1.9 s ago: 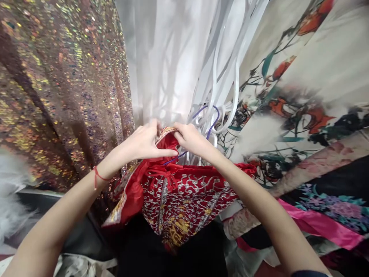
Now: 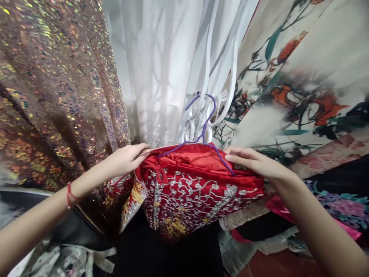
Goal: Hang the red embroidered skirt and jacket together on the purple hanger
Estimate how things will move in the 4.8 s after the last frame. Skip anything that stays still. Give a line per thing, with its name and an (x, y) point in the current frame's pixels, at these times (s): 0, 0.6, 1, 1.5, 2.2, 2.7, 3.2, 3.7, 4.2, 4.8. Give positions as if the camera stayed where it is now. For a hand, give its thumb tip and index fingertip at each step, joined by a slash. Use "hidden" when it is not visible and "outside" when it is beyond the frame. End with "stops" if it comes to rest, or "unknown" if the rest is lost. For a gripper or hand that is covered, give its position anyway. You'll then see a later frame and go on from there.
red and gold embroidered jacket: (161, 158) (187, 154) (206, 152) (222, 160) (171, 164) (173, 162) (173, 167) (170, 168) (181, 181) (181, 185)
left hand: (148, 154)/(149, 153) (129, 166)/(125, 169) (135, 127)/(130, 133) (150, 162)/(140, 162) (228, 174)/(222, 159) (224, 159)/(213, 138) (209, 152)/(218, 142) (221, 151)/(215, 143) (209, 145)/(212, 144) (205, 141)/(209, 143)

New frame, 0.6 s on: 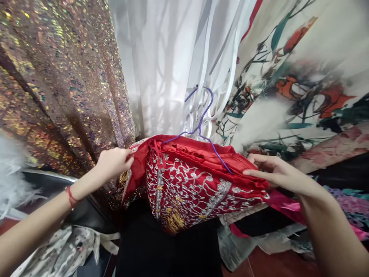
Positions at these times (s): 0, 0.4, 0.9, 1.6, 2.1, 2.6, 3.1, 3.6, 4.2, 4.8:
red and gold embroidered jacket: (187, 148) (203, 143) (218, 151) (171, 156) (173, 153) (173, 159) (170, 160) (179, 172) (180, 177) (179, 171)
left hand: (132, 156)/(128, 160) (137, 119)/(133, 125) (149, 150)/(141, 151) (226, 166)/(221, 152) (223, 152)/(212, 131) (207, 145)/(217, 135) (220, 144)/(214, 135) (208, 138)/(211, 137) (204, 134)/(208, 136) (200, 144)/(212, 134)

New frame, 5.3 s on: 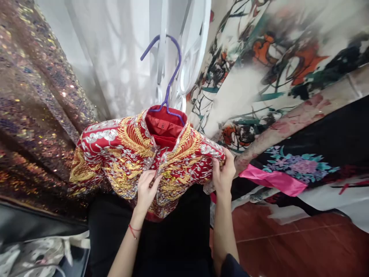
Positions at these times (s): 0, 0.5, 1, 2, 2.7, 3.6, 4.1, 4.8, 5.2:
red and gold embroidered jacket: (153, 162) (160, 160) (164, 156) (167, 163) (166, 165) (173, 160) (170, 164) (171, 159) (169, 160)
left hand: (160, 176)/(160, 178) (158, 170)/(156, 172) (161, 190)/(161, 188) (133, 196)/(133, 194) (152, 213)/(152, 211) (151, 208)/(155, 207) unknown
right hand: (215, 157)/(219, 146) (216, 175)/(229, 173) (233, 190)/(237, 193) (164, 182)/(165, 176) (135, 176)/(143, 176) (146, 184)/(151, 187) (169, 188)/(173, 187) (162, 191)/(162, 189) (164, 192)/(163, 192)

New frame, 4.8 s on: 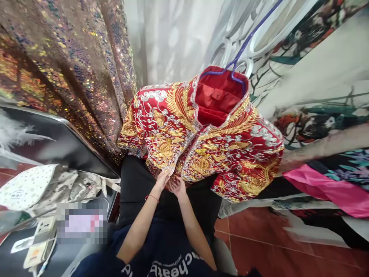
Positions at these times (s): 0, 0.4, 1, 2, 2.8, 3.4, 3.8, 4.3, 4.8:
red and gold embroidered jacket: (196, 138) (193, 139) (191, 138) (189, 134) (192, 132) (191, 132) (193, 134) stops
left hand: (168, 167)/(169, 167) (175, 171)/(177, 171) (172, 170)/(174, 169) (173, 173)/(173, 173) stops
right hand: (181, 166)/(181, 164) (182, 167)/(180, 167) (178, 172)/(175, 171) (178, 173)/(175, 173) (175, 176)/(177, 174) (175, 173)/(174, 171) (175, 174)/(172, 173) stops

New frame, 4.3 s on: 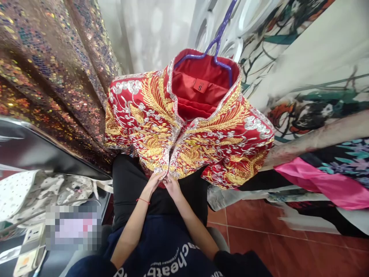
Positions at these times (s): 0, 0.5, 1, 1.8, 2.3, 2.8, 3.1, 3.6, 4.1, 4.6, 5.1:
left hand: (166, 172)/(166, 172) (166, 173)/(165, 171) (165, 174)/(165, 171) (166, 173)/(165, 170) (166, 170)/(165, 166) (168, 168)/(165, 168) (166, 163)/(167, 166) (169, 162)/(169, 164) (171, 160)/(169, 164) (170, 161)/(170, 164) (155, 113)/(139, 94)
right hand: (168, 172)/(167, 173) (168, 171)/(166, 175) (167, 171)/(167, 179) (168, 170)/(167, 175) (172, 154)/(170, 159) (168, 160)/(166, 166) (168, 162)/(167, 169) (175, 153)/(170, 162) (175, 152)/(170, 161) (181, 134)/(172, 140) (200, 131)/(199, 138)

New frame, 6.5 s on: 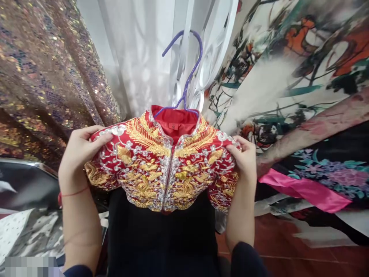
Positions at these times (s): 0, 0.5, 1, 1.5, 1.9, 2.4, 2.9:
left hand: (114, 136)/(109, 137) (163, 159)/(144, 138) (166, 163)/(149, 144) (112, 136)/(112, 133) (105, 157)/(103, 166) (114, 159)/(114, 163) (138, 146)/(120, 129)
right hand: (223, 145)/(227, 146) (175, 159)/(197, 147) (170, 164)/(181, 151) (217, 161)/(241, 153) (227, 164)/(230, 171) (218, 168)/(236, 165) (176, 159)/(173, 158)

